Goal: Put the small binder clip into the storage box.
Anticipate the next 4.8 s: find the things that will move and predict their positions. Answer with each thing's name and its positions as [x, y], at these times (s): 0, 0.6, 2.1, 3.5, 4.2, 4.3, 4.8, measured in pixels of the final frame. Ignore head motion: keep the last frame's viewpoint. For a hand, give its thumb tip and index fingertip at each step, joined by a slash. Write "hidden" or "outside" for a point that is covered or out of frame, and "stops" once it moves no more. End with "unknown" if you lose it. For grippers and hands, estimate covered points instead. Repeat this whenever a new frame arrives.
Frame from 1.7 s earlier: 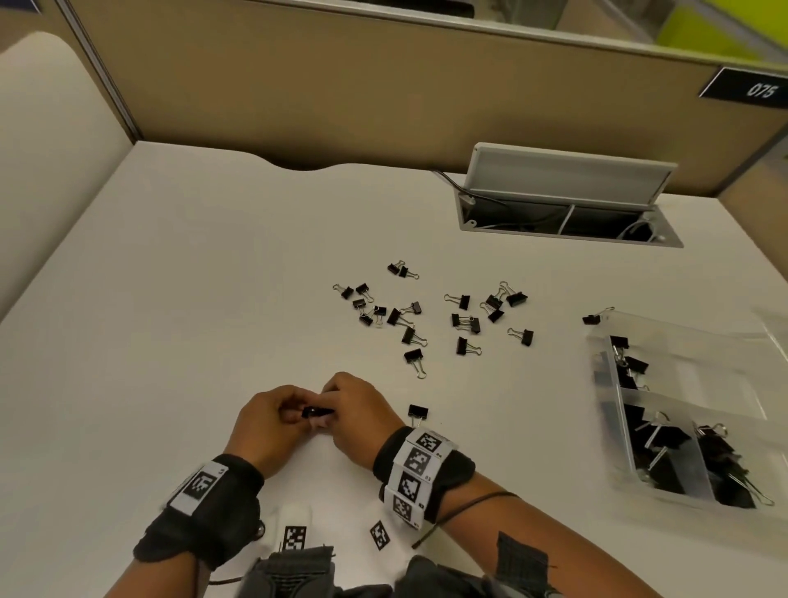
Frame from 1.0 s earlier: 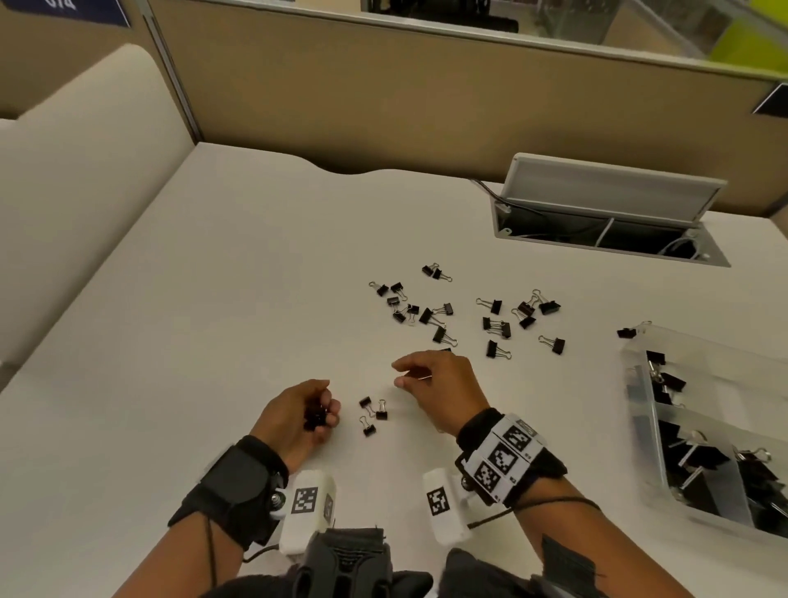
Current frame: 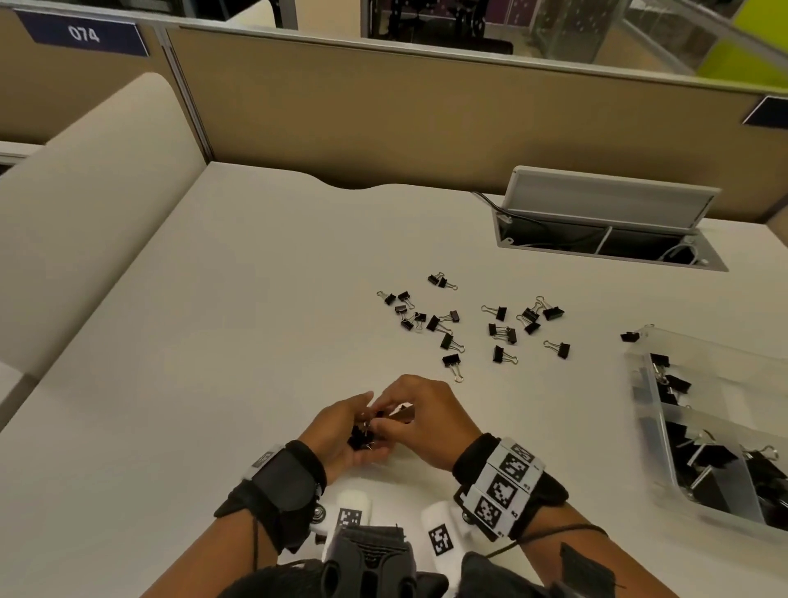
bunch of mini black binder clips: [361, 435] [347, 432] [785, 404] [737, 415] stops
large handful of black binder clips: [527, 327] [527, 327] [527, 327] [537, 320] [546, 410] stops
left hand: [372, 395]/[391, 416] [357, 400]/[365, 423] [466, 337]/[493, 376] [445, 371]/[446, 343] [470, 386]/[486, 345] [472, 385]/[488, 342] [461, 394]/[476, 367]
right hand: [373, 419]/[371, 411] [409, 428]/[405, 426] [786, 384]/[772, 377] [554, 325]/[535, 295] [562, 426]/[557, 376] [552, 441]/[546, 383] [539, 370]/[508, 338]

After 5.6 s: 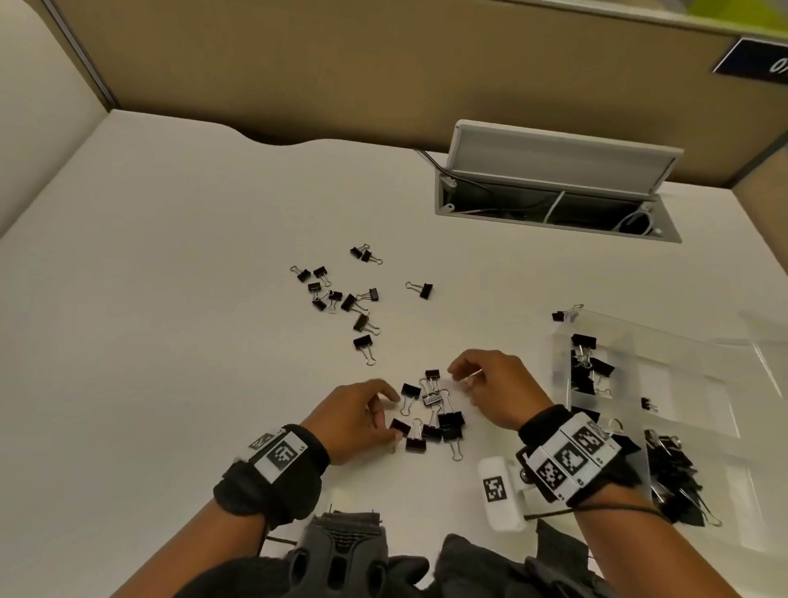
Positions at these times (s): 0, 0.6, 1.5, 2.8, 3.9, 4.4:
large handful of black binder clips: [430, 417] [420, 421] [419, 427] [419, 427] [408, 411] [525, 372]
left hand: [402, 430]/[402, 402] [411, 416]/[415, 392] [377, 369]/[390, 341] [395, 449]/[384, 356] [414, 435]/[411, 407] [530, 405]/[528, 377]
right hand: [472, 378]/[448, 373] [417, 340]/[421, 329] [434, 315]/[427, 290] [447, 471]/[472, 385] [407, 434]/[406, 401] [509, 386]/[516, 364]

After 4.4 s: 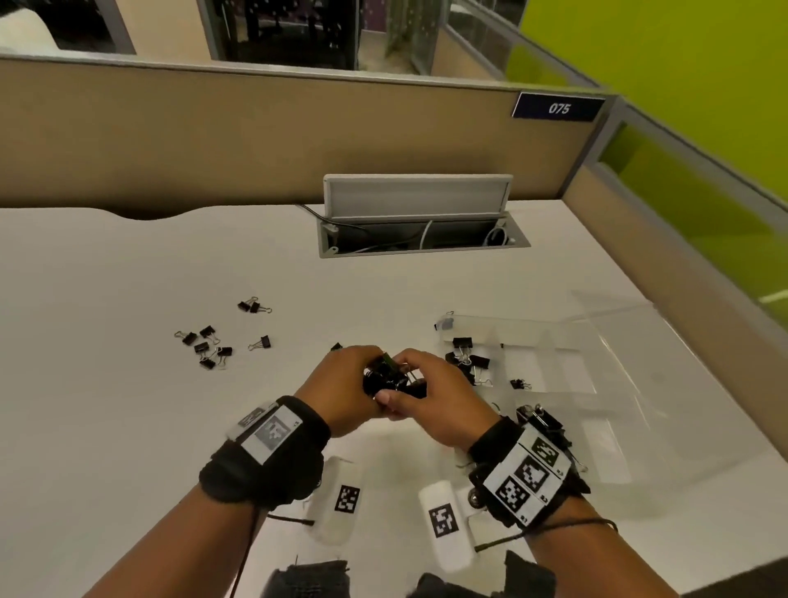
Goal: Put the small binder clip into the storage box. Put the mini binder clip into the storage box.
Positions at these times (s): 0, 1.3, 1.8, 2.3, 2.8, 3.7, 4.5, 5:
large handful of black binder clips: [392, 377] [577, 369] stops
small black binder clip: hidden hidden [324, 486] [459, 379] hidden hidden hidden hidden
handful of small black binder clips: [206, 348] [206, 348] [206, 348] [206, 348] [206, 348] [213, 347] [224, 385] [235, 431]
left hand: [400, 405]/[394, 380] [462, 349]/[460, 327] [273, 508]/[264, 463] [243, 456]/[231, 433] [203, 417]/[179, 398] [208, 366]/[194, 314] [205, 393]/[221, 378] [207, 454]/[215, 400]
right hand: [376, 392]/[380, 372] [525, 393]/[509, 368] [315, 504]/[311, 471] [456, 389]/[459, 383] [530, 340]/[530, 333] [221, 367]/[240, 329] [212, 397]/[227, 374] [253, 452]/[273, 399]

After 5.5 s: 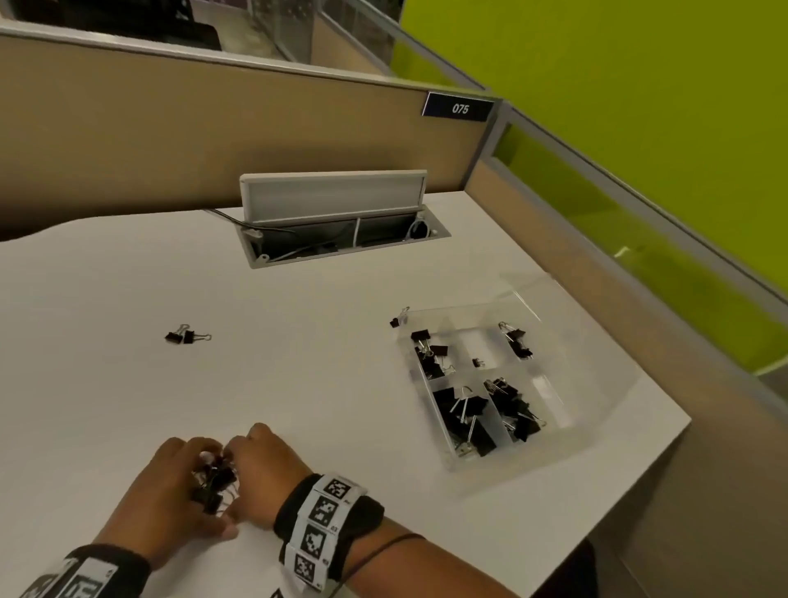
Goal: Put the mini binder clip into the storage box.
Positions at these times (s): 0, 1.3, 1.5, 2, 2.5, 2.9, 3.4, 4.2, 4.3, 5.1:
handful of small black binder clips: [214, 482] [150, 460] [131, 473] [71, 505] [109, 501] [138, 505] [127, 519] [156, 508] [166, 501] [163, 498]
pair of black binder clips: [183, 335] [183, 335] [183, 335] [174, 342] [234, 408] [267, 422] hidden hidden hidden hidden
mini black binder clip: [396, 322] [396, 322] [396, 322] [396, 322] [396, 322] [396, 322] [396, 322] [395, 305] [409, 279] hidden
left hand: [241, 539]/[228, 456] [168, 466]/[166, 455] [140, 479]/[151, 447] [34, 483]/[101, 451] [85, 472]/[130, 457] [118, 473]/[169, 454] [128, 470]/[155, 472] [152, 476]/[166, 462] [157, 472]/[170, 459] [150, 459]/[166, 456]
right hand: [234, 511]/[237, 455] [167, 440]/[143, 429] [202, 387]/[170, 380] [186, 355]/[162, 331] [243, 399]/[234, 404] [264, 432]/[256, 416] [202, 404]/[208, 388] [399, 294]/[402, 295] [417, 273]/[413, 272] [483, 339]/[474, 333]

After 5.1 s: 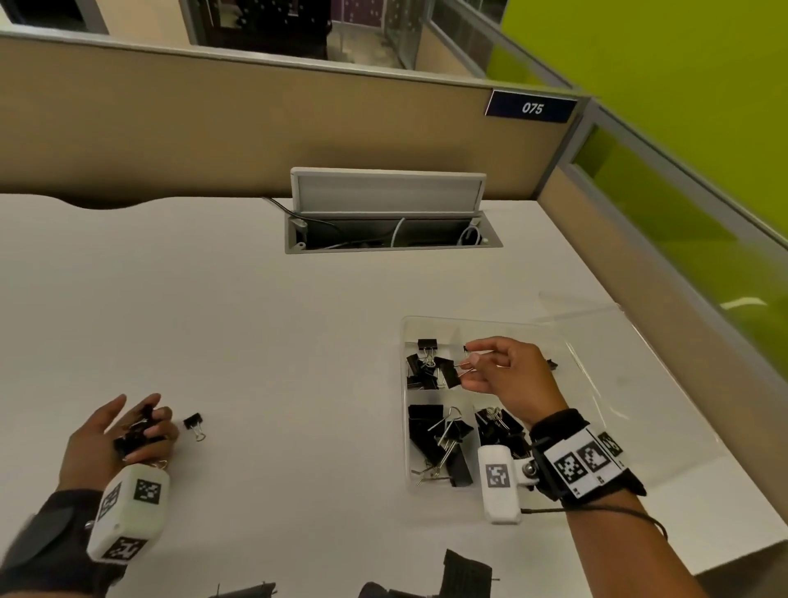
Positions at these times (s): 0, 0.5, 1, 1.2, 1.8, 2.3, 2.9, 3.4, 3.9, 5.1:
handful of small black binder clips: [138, 432] [105, 433] [39, 448] [34, 446] [63, 448] [63, 453] [75, 433] [123, 424] [202, 390] [318, 424]
small black binder clip: [195, 424] [195, 424] [195, 424] [195, 424] [195, 424] [195, 421] [180, 465] [171, 465] [264, 438] [361, 477]
left hand: [129, 395]/[152, 398] [81, 402]/[133, 393] outside/[76, 404] outside/[73, 403] [59, 406]/[72, 421] [38, 406]/[108, 406] outside/[108, 374] [89, 367]/[125, 396] [138, 355]/[205, 358] [329, 387]/[337, 404]
right hand: [473, 357]/[466, 349] [452, 346]/[447, 333] [434, 358]/[430, 345] [431, 361]/[426, 348] [403, 386]/[396, 371] [165, 430]/[181, 399] [177, 436]/[145, 449] [183, 399]/[149, 427] [277, 391]/[238, 400] [363, 432]/[339, 441]

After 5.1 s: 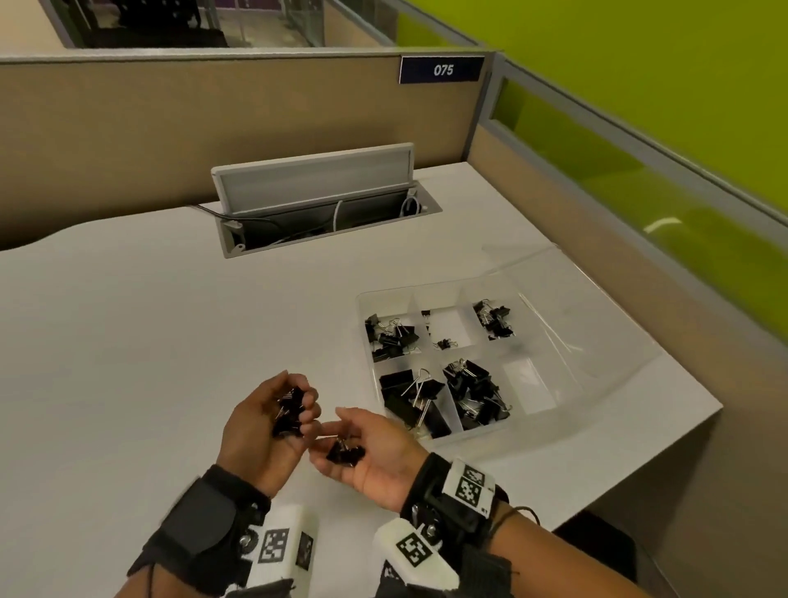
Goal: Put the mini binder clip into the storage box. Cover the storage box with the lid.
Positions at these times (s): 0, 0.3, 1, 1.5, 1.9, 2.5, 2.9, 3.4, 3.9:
large handful of black binder clips: [494, 319] [494, 319] [494, 319] [494, 319] [494, 319] [494, 319] [494, 319] [494, 319] [327, 330]
handful of small black binder clips: [289, 413] [373, 409] [412, 392] [533, 375] [524, 384] [524, 384] [524, 384] [524, 384] [354, 398]
clear plastic lid: [573, 321] [573, 321] [573, 321] [573, 321] [573, 321] [573, 321] [563, 302] [548, 179] [313, 309]
clear compartmented storage box: [458, 361] [458, 361] [458, 361] [458, 361] [458, 361] [458, 361] [459, 364] [429, 364] [284, 395]
left hand: [293, 375]/[305, 389] [376, 365]/[395, 396] [376, 323]/[387, 345] [270, 337]/[285, 350] [326, 353]/[329, 363] [380, 371]/[372, 373] [380, 378]/[373, 384] [338, 380]/[337, 391] [141, 414]/[161, 444]
right hand: [337, 410]/[316, 425] [362, 376]/[338, 375] [385, 380]/[381, 392] [530, 351]/[520, 345] [557, 345]/[542, 329] [553, 335]/[554, 326] [581, 331]/[574, 315] [636, 239]/[625, 239] [409, 249]/[397, 249]

